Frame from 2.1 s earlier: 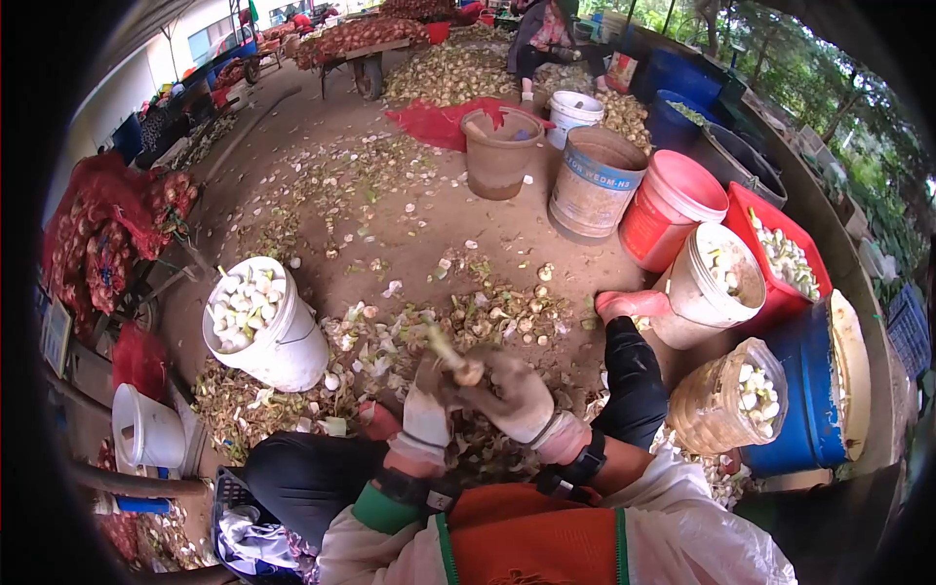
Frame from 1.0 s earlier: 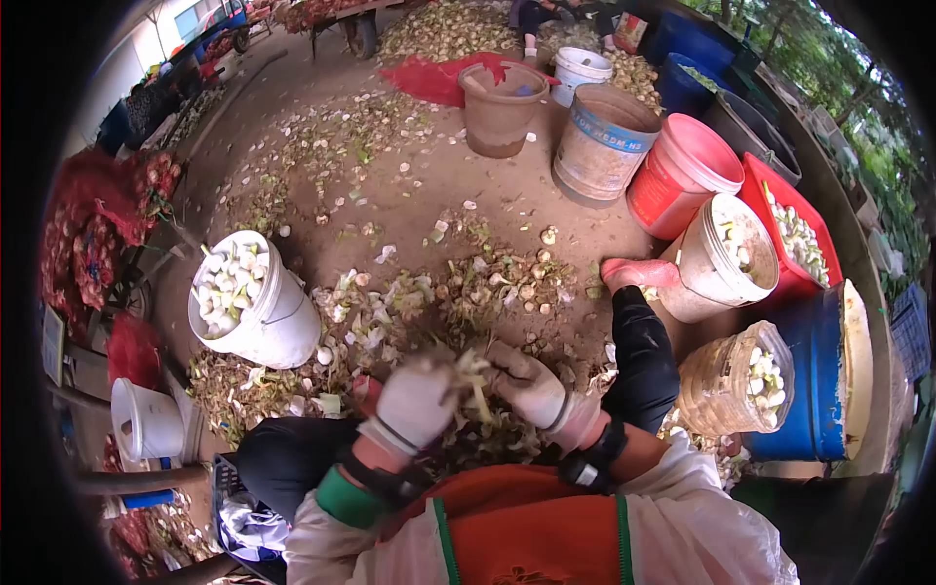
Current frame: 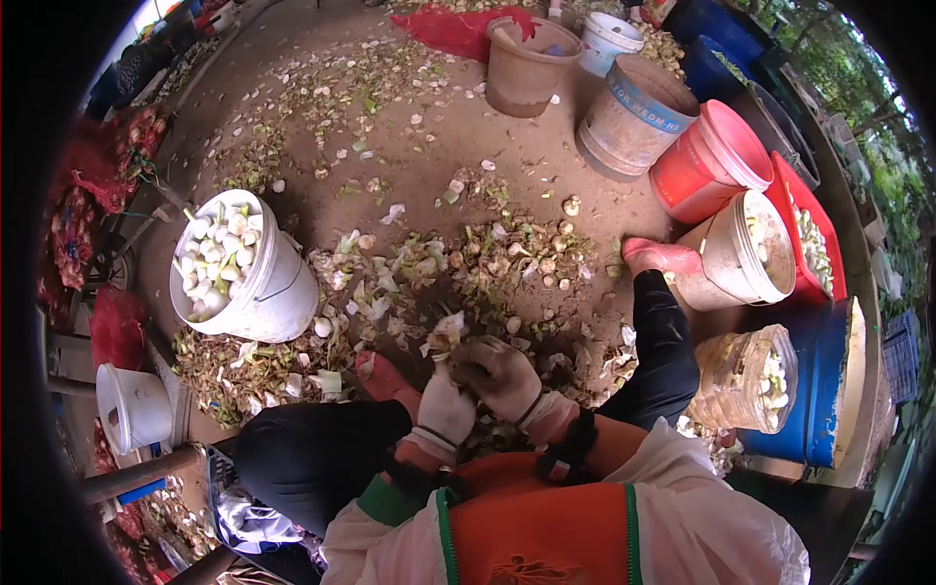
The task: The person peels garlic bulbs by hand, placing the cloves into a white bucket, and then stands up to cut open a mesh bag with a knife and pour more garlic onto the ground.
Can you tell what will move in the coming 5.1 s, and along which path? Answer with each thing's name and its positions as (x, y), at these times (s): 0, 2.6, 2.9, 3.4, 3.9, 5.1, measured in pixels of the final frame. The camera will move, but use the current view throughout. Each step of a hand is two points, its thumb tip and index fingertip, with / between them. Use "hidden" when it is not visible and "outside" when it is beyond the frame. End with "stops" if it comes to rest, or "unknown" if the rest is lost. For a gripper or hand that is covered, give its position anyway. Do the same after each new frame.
garlic bulb with long stalk: (450, 348) (513, 388) (525, 368) (513, 371) (495, 367) (493, 371)
left hand: (449, 362)/(466, 349) (501, 397)/(495, 410) (520, 377)/(523, 362) (504, 381)/(512, 371) (385, 357)/(387, 348) (449, 400)/(458, 378)
right hand: (460, 378)/(456, 359) (525, 402)/(509, 386) (532, 388)/(534, 353) (528, 380)/(508, 353) (513, 380)/(491, 350) (506, 380)/(497, 363)

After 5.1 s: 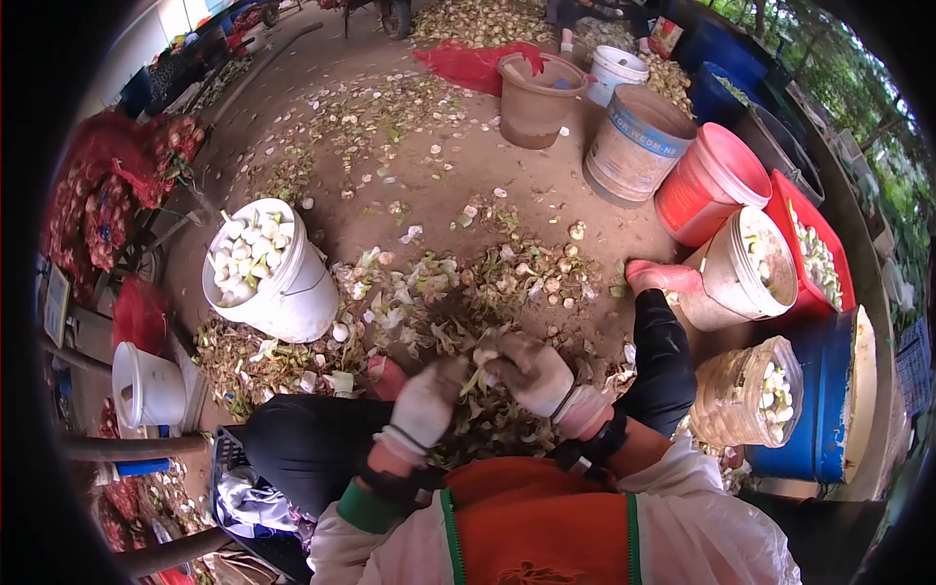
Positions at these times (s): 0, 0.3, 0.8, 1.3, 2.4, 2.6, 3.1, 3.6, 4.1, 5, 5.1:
garlic bulb with long stalk: (484, 358) (461, 363) (468, 368) (550, 294) (475, 369) (447, 373) (449, 359) (220, 215) hidden hidden hidden
garlic bulb with green stem: hidden hidden hidden hidden hidden hidden hidden hidden (474, 264) (445, 347) (478, 363)
left hand: (444, 384)/(454, 366) (468, 410)/(474, 393) (482, 399)/(493, 380) (480, 391)/(487, 378) (473, 388)/(486, 397) (457, 397)/(471, 399) (425, 367)/(427, 393) (234, 235)/(246, 252) (445, 324)/(452, 318) (424, 334)/(448, 332) (460, 344)/(472, 328)
right hand: (494, 365)/(487, 349) (518, 332)/(518, 321) (471, 381)/(483, 378) (552, 313)/(555, 324) (471, 378)/(467, 364) (455, 377)/(448, 357) (469, 350)/(459, 344) (515, 324)/(513, 298) (473, 276)/(474, 261) (494, 375)/(501, 361) (487, 384)/(488, 338)

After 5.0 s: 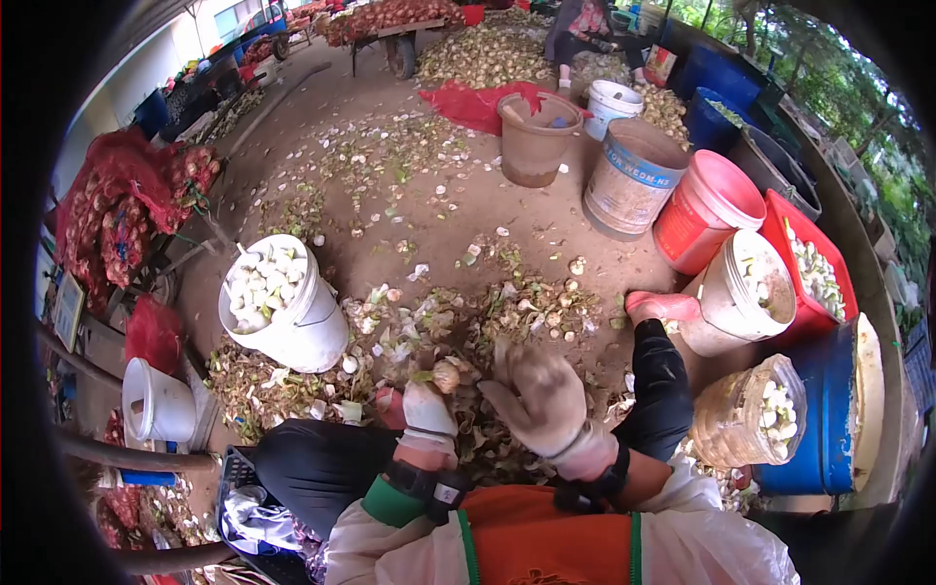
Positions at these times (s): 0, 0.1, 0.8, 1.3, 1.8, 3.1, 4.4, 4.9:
garlic bulb with green stem: (446, 376) (474, 388) (494, 366) (477, 388) (487, 369) hidden hidden hidden
garlic bulb with thick stem: hidden hidden hidden hidden hidden (441, 337) (498, 385) (514, 378)
left hand: (427, 364)/(449, 362) (459, 372)/(470, 358) (488, 394)/(496, 388) (475, 396)/(477, 381) (382, 365)/(385, 352) (423, 358)/(432, 357) (477, 393)/(494, 389) (496, 405)/(500, 394)
right hand: (488, 398)/(494, 385) (482, 407)/(482, 365) (500, 380)/(496, 364) (493, 373)/(488, 376) (510, 375)/(503, 369) (440, 346)/(450, 335) (509, 394)/(502, 371) (527, 373)/(519, 365)

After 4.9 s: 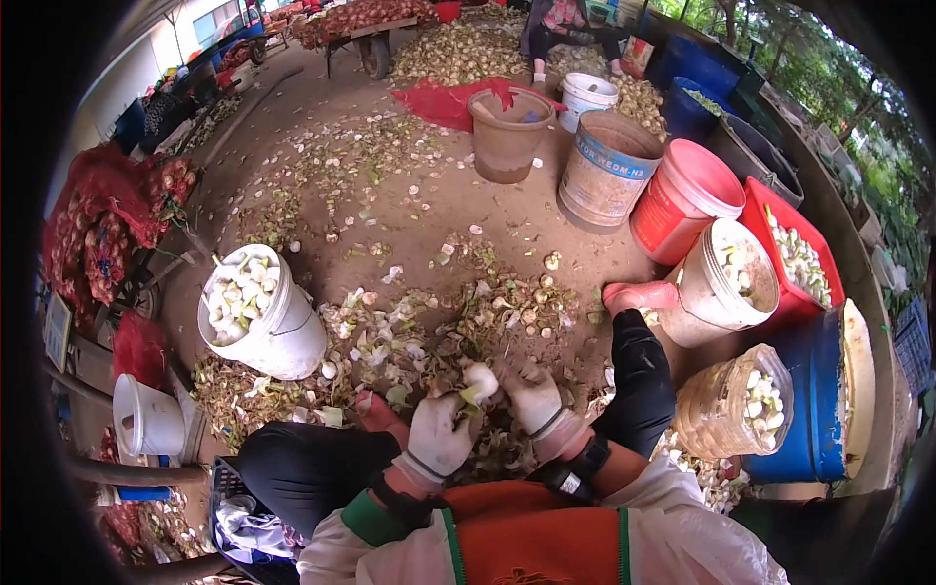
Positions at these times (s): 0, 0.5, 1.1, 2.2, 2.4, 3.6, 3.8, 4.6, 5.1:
garlic bulb with thick stem: (480, 380) (465, 396) (440, 370) hidden hidden hidden hidden hidden hidden
garlic bulb: hidden hidden hidden (481, 325) (441, 358) (469, 379) (458, 370) (431, 385) (408, 371)
left hand: (463, 408)/(467, 397) (392, 394)/(398, 386) (426, 390)/(421, 387) (444, 363)/(454, 369) (429, 356)/(450, 360) (453, 392)/(460, 390) (452, 393)/(458, 394) (408, 374)/(409, 365) (400, 369)/(400, 368)
right hand: (492, 375)/(486, 367) (480, 370)/(454, 378) (464, 381)/(458, 372) (482, 330)/(488, 328) (444, 366)/(449, 357) (477, 374)/(468, 373) (457, 398)/(469, 361) (445, 384)/(441, 371) (426, 390)/(423, 373)

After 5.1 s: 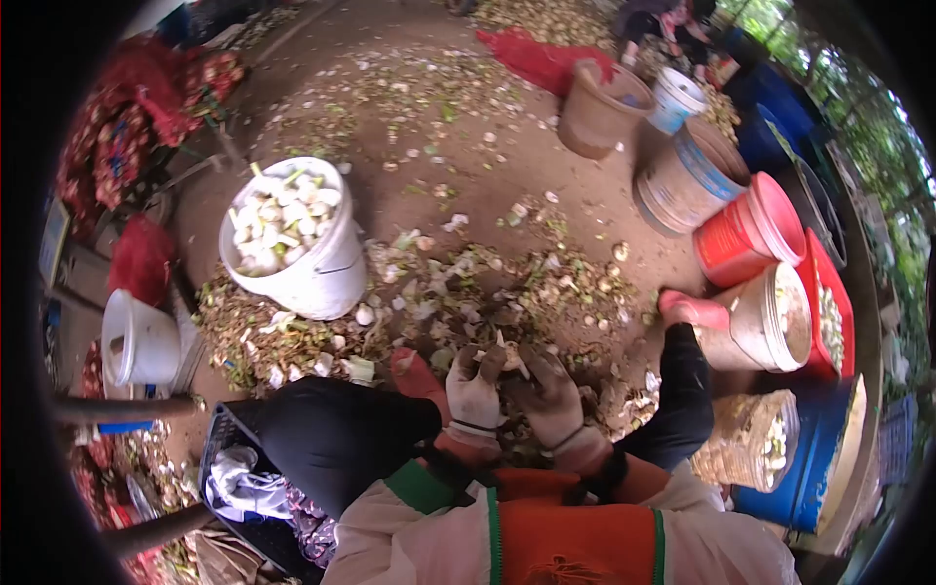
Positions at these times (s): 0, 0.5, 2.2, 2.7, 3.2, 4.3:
garlic bulb: hidden hidden hidden (510, 341) (535, 382) (591, 405)
left hand: (499, 353)/(497, 350) (529, 345)/(535, 353) (507, 355)/(513, 354) (499, 319)/(517, 328) (529, 368)/(531, 358) (509, 387)/(533, 385)
right hand: (522, 381)/(521, 360) (542, 371)/(546, 365) (594, 269)/(610, 260) (539, 341)/(534, 336) (568, 402)/(577, 380) (603, 412)/(592, 388)

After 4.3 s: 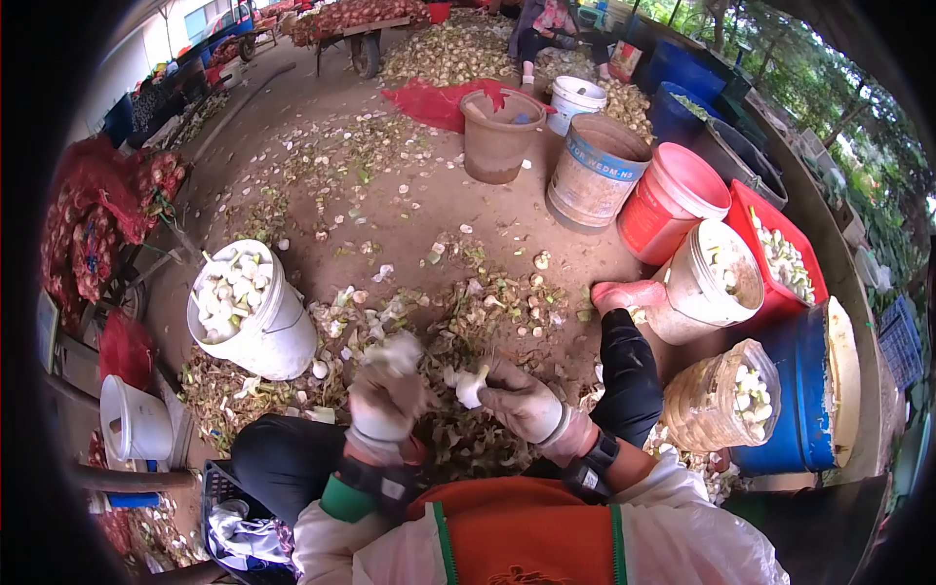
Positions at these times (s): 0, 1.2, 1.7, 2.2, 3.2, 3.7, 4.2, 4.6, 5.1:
garlic bulb: (469, 388) (458, 357) hidden hidden hidden hidden hidden hidden hidden
round garlic bulb: (541, 260) (541, 260) (541, 260) hidden hidden (465, 408) (464, 383) (462, 394) (496, 375)
left hand: (390, 382)/(410, 377) (422, 360)/(429, 351) (437, 363)/(440, 361) (420, 342)/(434, 345) (449, 423)/(458, 404) (460, 415)/(457, 428) (460, 405)/(453, 410) (480, 435)/(485, 433) (358, 359)/(374, 369)
right hand: (481, 392)/(468, 373) (472, 368)/(470, 361) (542, 253)/(557, 232) (436, 341)/(426, 333) (469, 412)/(463, 391) (469, 428)/(471, 396) (484, 385)/(473, 374) (470, 368)/(459, 371) (507, 387)/(488, 359)

